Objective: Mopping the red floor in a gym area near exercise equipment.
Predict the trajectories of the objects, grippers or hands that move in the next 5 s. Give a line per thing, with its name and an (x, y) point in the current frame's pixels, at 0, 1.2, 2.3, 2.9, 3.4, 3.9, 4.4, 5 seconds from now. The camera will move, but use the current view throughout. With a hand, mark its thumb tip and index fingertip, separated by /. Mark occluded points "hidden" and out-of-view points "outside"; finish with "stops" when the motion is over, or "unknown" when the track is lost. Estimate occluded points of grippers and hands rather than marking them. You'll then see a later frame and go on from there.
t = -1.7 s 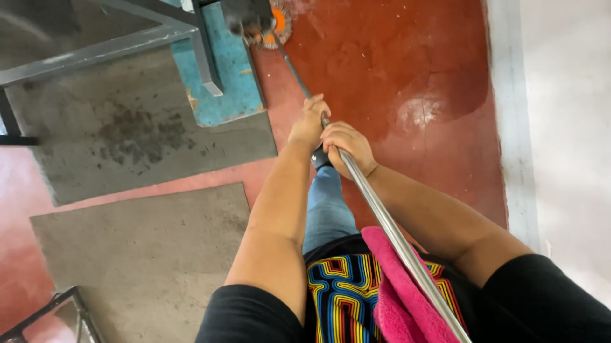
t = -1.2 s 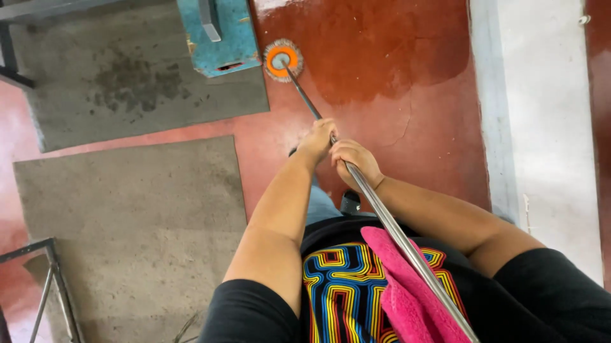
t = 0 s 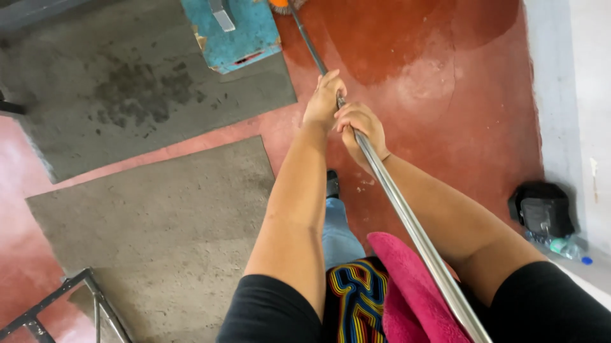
orange round mop with steel handle: (368, 151) (447, 321) (416, 246) outside outside (469, 260) (469, 275) outside
left hand: (336, 98)/(341, 97) (416, 256)/(419, 251) (388, 185)/(393, 182) (439, 299)/(442, 292) (430, 267)/(437, 264) (439, 198)/(447, 190) (444, 212)/(450, 204) (456, 309)/(464, 304)
right hand: (343, 122)/(340, 131) (441, 323)/(434, 324) (411, 236)/(404, 242) outside outside (496, 253)/(489, 263) (490, 269)/(487, 279) outside

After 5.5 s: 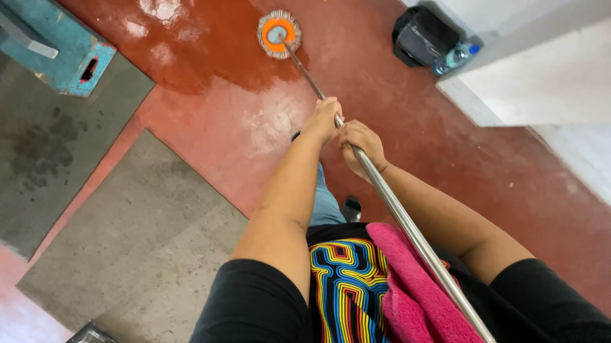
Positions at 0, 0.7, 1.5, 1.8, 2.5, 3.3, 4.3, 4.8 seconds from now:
orange round mop with steel handle: (368, 166) (326, 39) (330, 14) (315, 67) (368, 187) (317, 107) (262, 18) (326, 112)
left hand: (344, 122)/(337, 118) (305, 6)/(300, 6) outside (310, 26)/(305, 24) (369, 137)/(363, 131) (338, 68)/(335, 64) outside (347, 70)/(344, 66)
right hand: (345, 140)/(342, 149) outside/(287, 0) outside (289, 12)/(283, 20) (365, 153)/(358, 157) (318, 53)/(309, 56) outside (320, 54)/(311, 53)

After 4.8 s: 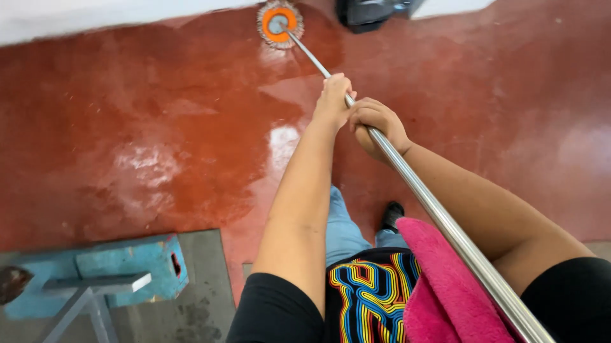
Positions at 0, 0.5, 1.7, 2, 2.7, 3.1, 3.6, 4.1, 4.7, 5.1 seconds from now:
orange round mop with steel handle: (387, 149) (462, 226) (491, 235) (526, 258) (453, 202) (458, 197) (556, 220) (556, 233) (442, 233) (399, 249)
left hand: (355, 96)/(349, 95) (427, 167)/(419, 164) (436, 181)/(428, 184) (459, 207)/(449, 205) (391, 158)/(386, 158) (385, 163)/(392, 162) (466, 196)/(462, 197) (464, 215)/(461, 212) (374, 220)/(374, 223) (327, 240)/(337, 234)
right hand: (359, 125)/(354, 132) (457, 212)/(451, 220) (472, 234)/(471, 247) (524, 280)/(526, 290) (433, 216)/(436, 228) (429, 199)/(428, 211) (553, 247)/(557, 258) (555, 268)/(559, 277) (418, 268)/(424, 274) (371, 284)/(378, 285)

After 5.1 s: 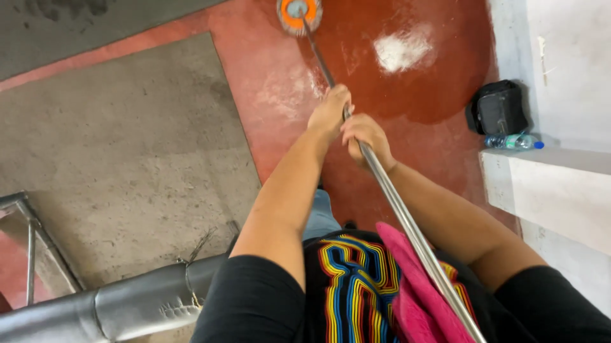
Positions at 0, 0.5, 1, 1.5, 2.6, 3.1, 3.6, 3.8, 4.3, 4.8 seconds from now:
orange round mop with steel handle: (371, 159) (371, 180) (389, 97) (381, 163) (350, 162) (335, 180) (293, 167) (294, 184) (334, 294) (353, 314)
left hand: (347, 95)/(349, 106) (345, 129)/(336, 130) (348, 63)/(340, 63) (346, 123)/(340, 120) (318, 117)/(310, 115) (312, 129)/(305, 127) (278, 116)/(270, 114) (271, 141)/(269, 130) (311, 235)/(306, 231) (329, 250)/(322, 249)
right hand: (348, 134)/(344, 143) (343, 157)/(341, 168) (358, 57)/(357, 74) (358, 146)/(358, 159) (314, 149)/(316, 158) (292, 157)/(294, 168) (246, 141)/(249, 153) (257, 168)/(246, 164) (306, 293)/(299, 297) (329, 321)/(323, 323)

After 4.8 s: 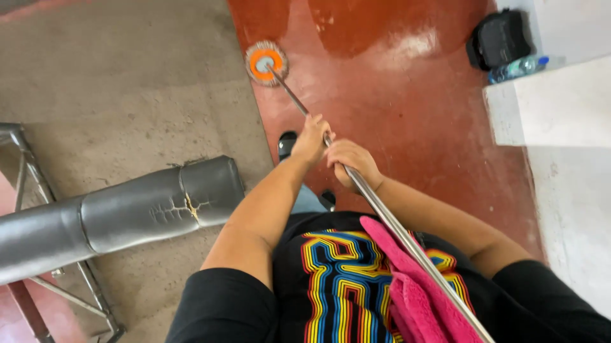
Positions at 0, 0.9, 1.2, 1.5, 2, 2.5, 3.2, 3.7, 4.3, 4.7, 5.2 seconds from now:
orange round mop with steel handle: (359, 182) (329, 103) (363, 178) (395, 240) (394, 234) (379, 137) (385, 158) (434, 287) (433, 280) (440, 216) (493, 243)
left hand: (333, 135)/(325, 134) (303, 66)/(300, 62) (335, 137)/(335, 130) (369, 187)/(365, 182) (367, 179)/(364, 174) (356, 93)/(352, 90) (361, 101)/(362, 89) (404, 228)/(404, 217) (402, 216)/(405, 214) (406, 159)/(408, 157) (463, 200)/(460, 185)
right hand: (333, 160)/(327, 163) (297, 58)/(296, 66) (341, 150)/(338, 152) (382, 223)/(379, 229) (383, 211)/(379, 220) (362, 94)/(357, 102) (373, 123)/(368, 129) (432, 280)/(427, 283) (438, 266)/(433, 270) (449, 189)/(445, 197) (504, 214)/(492, 218)

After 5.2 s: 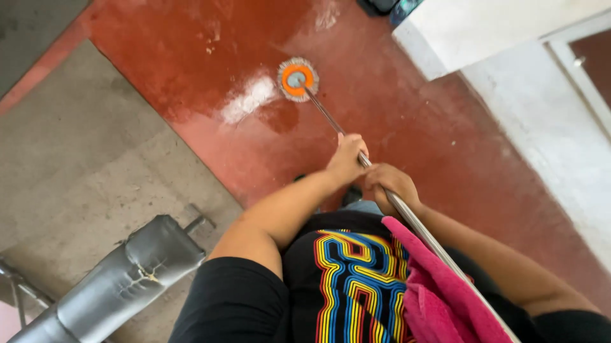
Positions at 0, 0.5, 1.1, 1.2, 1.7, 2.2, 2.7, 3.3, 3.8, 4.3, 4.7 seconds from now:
orange round mop with steel handle: (397, 202) (403, 124) (431, 156) (438, 178) (464, 239) (452, 192) (450, 136) (436, 129) (515, 193) (556, 215) (547, 181)
left hand: (373, 166)/(363, 154) (361, 91)/(353, 81) (383, 126)/(377, 114) (397, 143)/(388, 129) (415, 193)/(417, 190) (403, 152)/(402, 145) (391, 109)/(397, 99) (379, 100)/(383, 92) (451, 152)/(449, 148) (488, 173)/(486, 168) (480, 142)/(480, 137)
right hand: (375, 179)/(369, 186) (380, 88)/(378, 98) (419, 134)/(418, 144) (428, 160)/(427, 169) (453, 238)/(452, 245) (439, 178)/(438, 186) (437, 109)/(435, 116) (428, 103)/(426, 110) (516, 181)/(514, 188) (563, 204)/(561, 211) (550, 162)/(548, 169)

